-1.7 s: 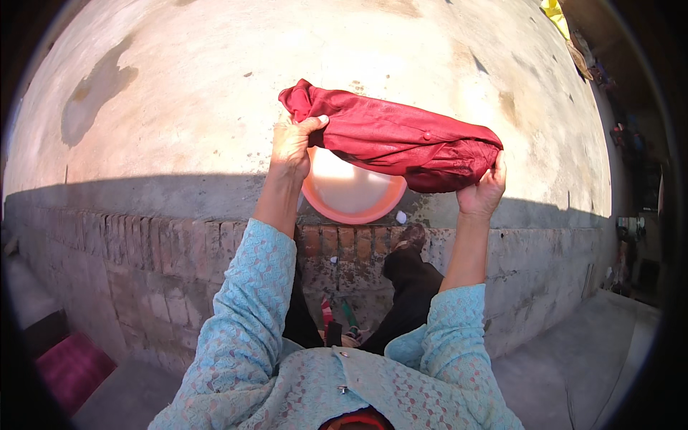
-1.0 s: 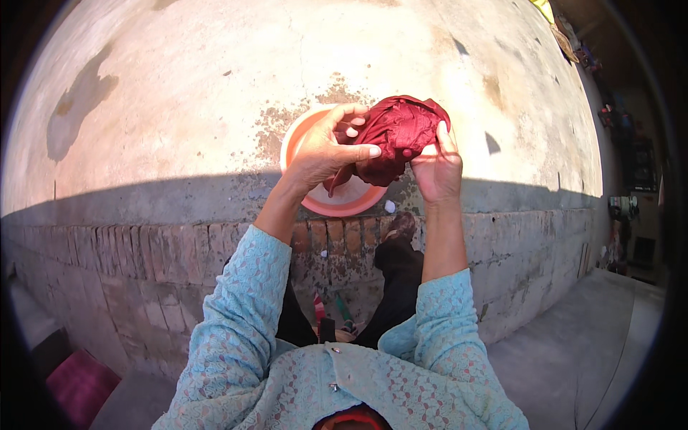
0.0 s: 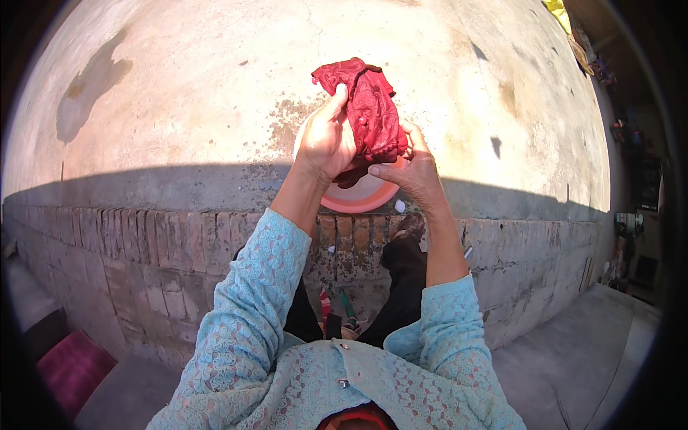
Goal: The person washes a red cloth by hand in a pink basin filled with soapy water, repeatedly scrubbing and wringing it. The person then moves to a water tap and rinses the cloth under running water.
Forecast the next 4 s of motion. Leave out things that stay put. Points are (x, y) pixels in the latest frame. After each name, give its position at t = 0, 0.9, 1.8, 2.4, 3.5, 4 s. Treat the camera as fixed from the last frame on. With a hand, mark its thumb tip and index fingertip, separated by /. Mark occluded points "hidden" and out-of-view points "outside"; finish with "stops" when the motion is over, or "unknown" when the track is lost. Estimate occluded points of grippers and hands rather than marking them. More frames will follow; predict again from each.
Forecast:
red cloth garment: (368, 116) (369, 122) (415, 141) (393, 143) (402, 143) (408, 146)
left hand: (342, 86)/(371, 83) (349, 89)/(373, 88) (404, 158)/(398, 142) (360, 94)/(379, 94) (372, 112)/(380, 105) (394, 131)/(399, 110)
right hand: (376, 162)/(392, 124) (383, 142)/(393, 122) (471, 129)/(446, 109) (447, 134)/(446, 121) (467, 129)/(450, 115) (443, 129)/(427, 118)

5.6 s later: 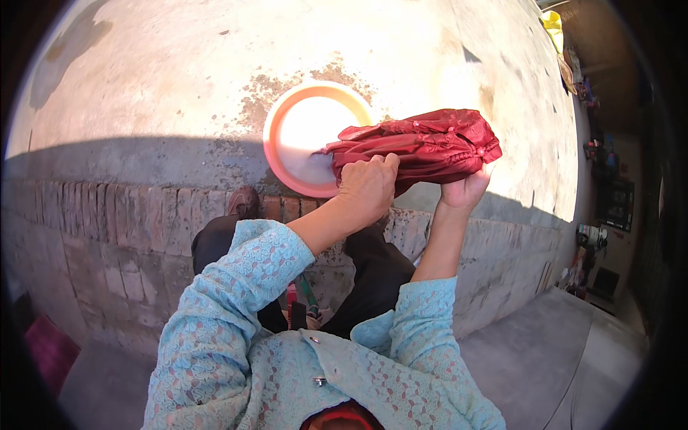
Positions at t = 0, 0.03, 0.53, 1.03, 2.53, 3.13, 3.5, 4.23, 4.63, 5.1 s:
red cloth garment: (419, 148) (423, 147) (390, 143) (397, 138) (406, 138) (364, 126) (361, 120) (389, 128) (395, 140) (400, 138)
left hand: (387, 179)/(389, 166) (386, 172)/(386, 159) (358, 81)/(359, 76) (370, 86)/(389, 74) (353, 160)/(347, 146) (371, 82)/(380, 89) (364, 71)/(378, 82) (374, 150)/(370, 104) (372, 166)/(375, 118) (364, 168)/(361, 134)
right hand: (495, 149)/(479, 125) (498, 150)/(481, 124) (444, 143)/(448, 147) (465, 138)/(454, 126) (469, 134)/(459, 116) (385, 151)/(384, 137) (373, 149)/(377, 148) (444, 129)/(422, 110) (444, 132)/(421, 113) (443, 133)/(430, 112)

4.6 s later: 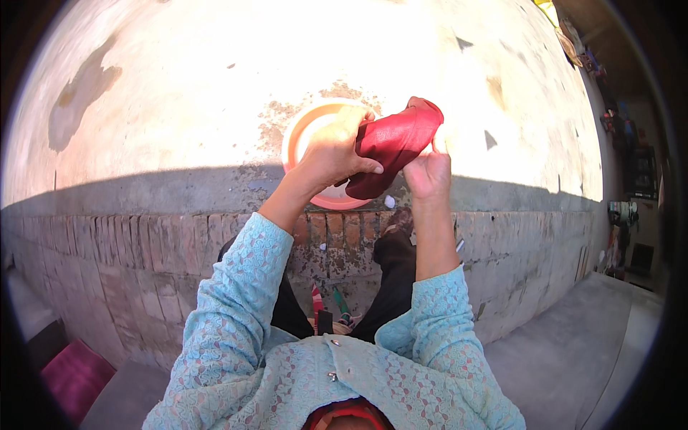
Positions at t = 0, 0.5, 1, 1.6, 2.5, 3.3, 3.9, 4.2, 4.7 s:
red cloth garment: (396, 142) (400, 139) (389, 161) (366, 132) (361, 120) (405, 91) (409, 104) (385, 129) (383, 90)
left hand: (377, 169)/(371, 124) (371, 173)/(363, 141) (362, 147)/(367, 108) (338, 86)/(346, 81) (341, 82)/(345, 78) (345, 92)/(336, 85) (340, 85)/(340, 86) (350, 88)/(364, 82) (288, 59)/(307, 51)
right hand: (442, 126)/(417, 112) (441, 128)/(425, 110) (449, 126)/(413, 112) (412, 128)/(409, 116) (391, 129)/(402, 146) (548, 27)/(530, 3) (595, 108)/(575, 98) (543, 102)/(526, 93) (548, 70)/(525, 53)

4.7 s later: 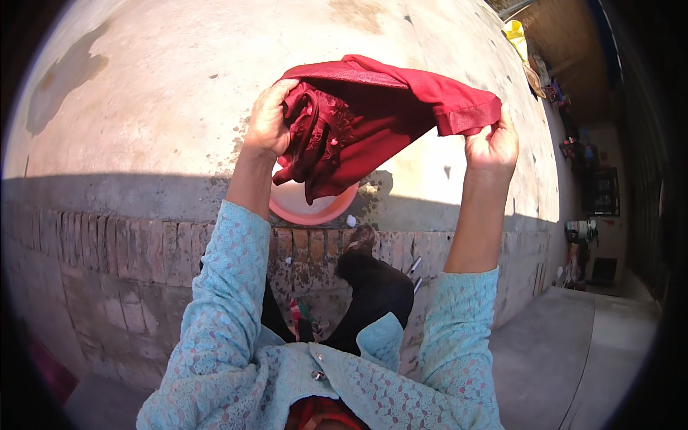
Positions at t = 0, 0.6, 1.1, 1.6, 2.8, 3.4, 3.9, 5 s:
red cloth garment: (368, 116) (345, 118) (324, 139) (354, 146) (353, 150) (348, 153) (346, 152) (305, 171)
left hand: (292, 79)/(309, 74) (351, 112)/(353, 99) (310, 91)/(327, 94) (284, 106)/(302, 104) (270, 105)/(268, 98) (271, 113)/(274, 105) (282, 120)/(284, 108) (276, 191)/(278, 184)
right hand: (506, 106)/(488, 92) (431, 64)/(406, 56) (361, 172)/(359, 162) (460, 176)/(445, 156) (459, 178)/(444, 157) (449, 178)/(437, 158) (441, 171)/(432, 155) (312, 207)/(328, 174)

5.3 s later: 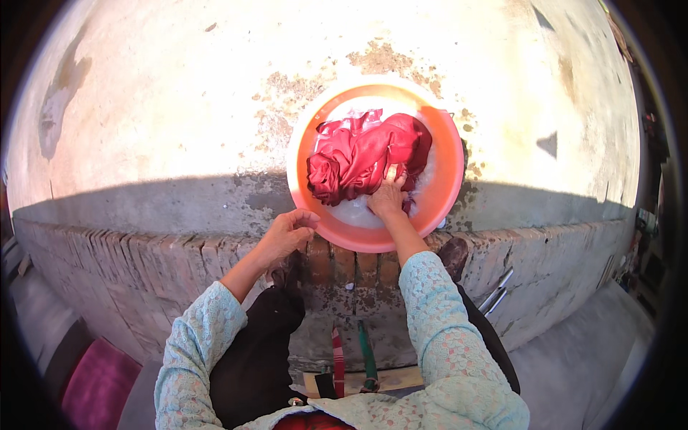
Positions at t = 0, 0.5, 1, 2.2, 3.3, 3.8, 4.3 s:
red cloth garment: (365, 156) (366, 160) (354, 193) (365, 175) (372, 179) (370, 191) (355, 172)
left hand: (310, 231)/(318, 220) (301, 223)/(310, 213) (333, 183)/(357, 190) (341, 197)/(333, 184) (374, 206)/(380, 184) (357, 189)/(363, 179) (334, 213)/(329, 196)
right hand: (368, 200)/(379, 176) (379, 187)/(382, 181) (378, 257)/(378, 225) (398, 166)/(419, 157) (403, 175)/(388, 168) (378, 185)/(392, 171) (384, 187)/(382, 171)

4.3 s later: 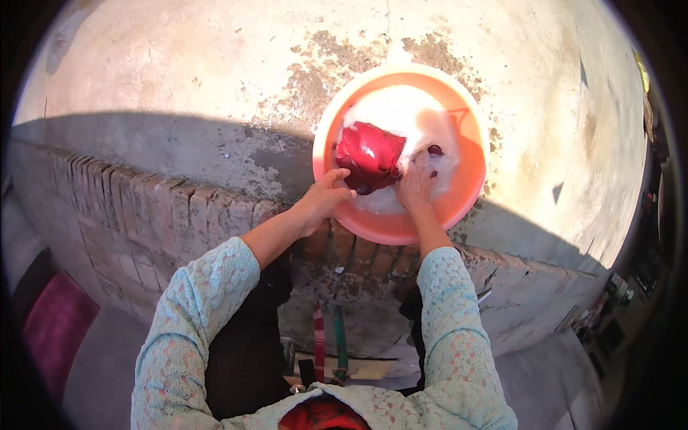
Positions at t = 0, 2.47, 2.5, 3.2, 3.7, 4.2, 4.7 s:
red cloth garment: (373, 156) (392, 139) (398, 138) (418, 184) (390, 192) (387, 177) (401, 130)
left hand: (353, 193)/(347, 173) (359, 185)/(353, 170) (361, 184)/(355, 170) (405, 175)/(408, 162) (394, 174)/(400, 160) (388, 155)/(393, 154) (354, 175)/(356, 165)
right hand: (397, 179)/(401, 163) (406, 174)/(412, 158) (406, 174)/(410, 161) (445, 166)/(440, 150) (405, 164)/(410, 161) (398, 160)/(406, 159) (386, 197)/(394, 166)

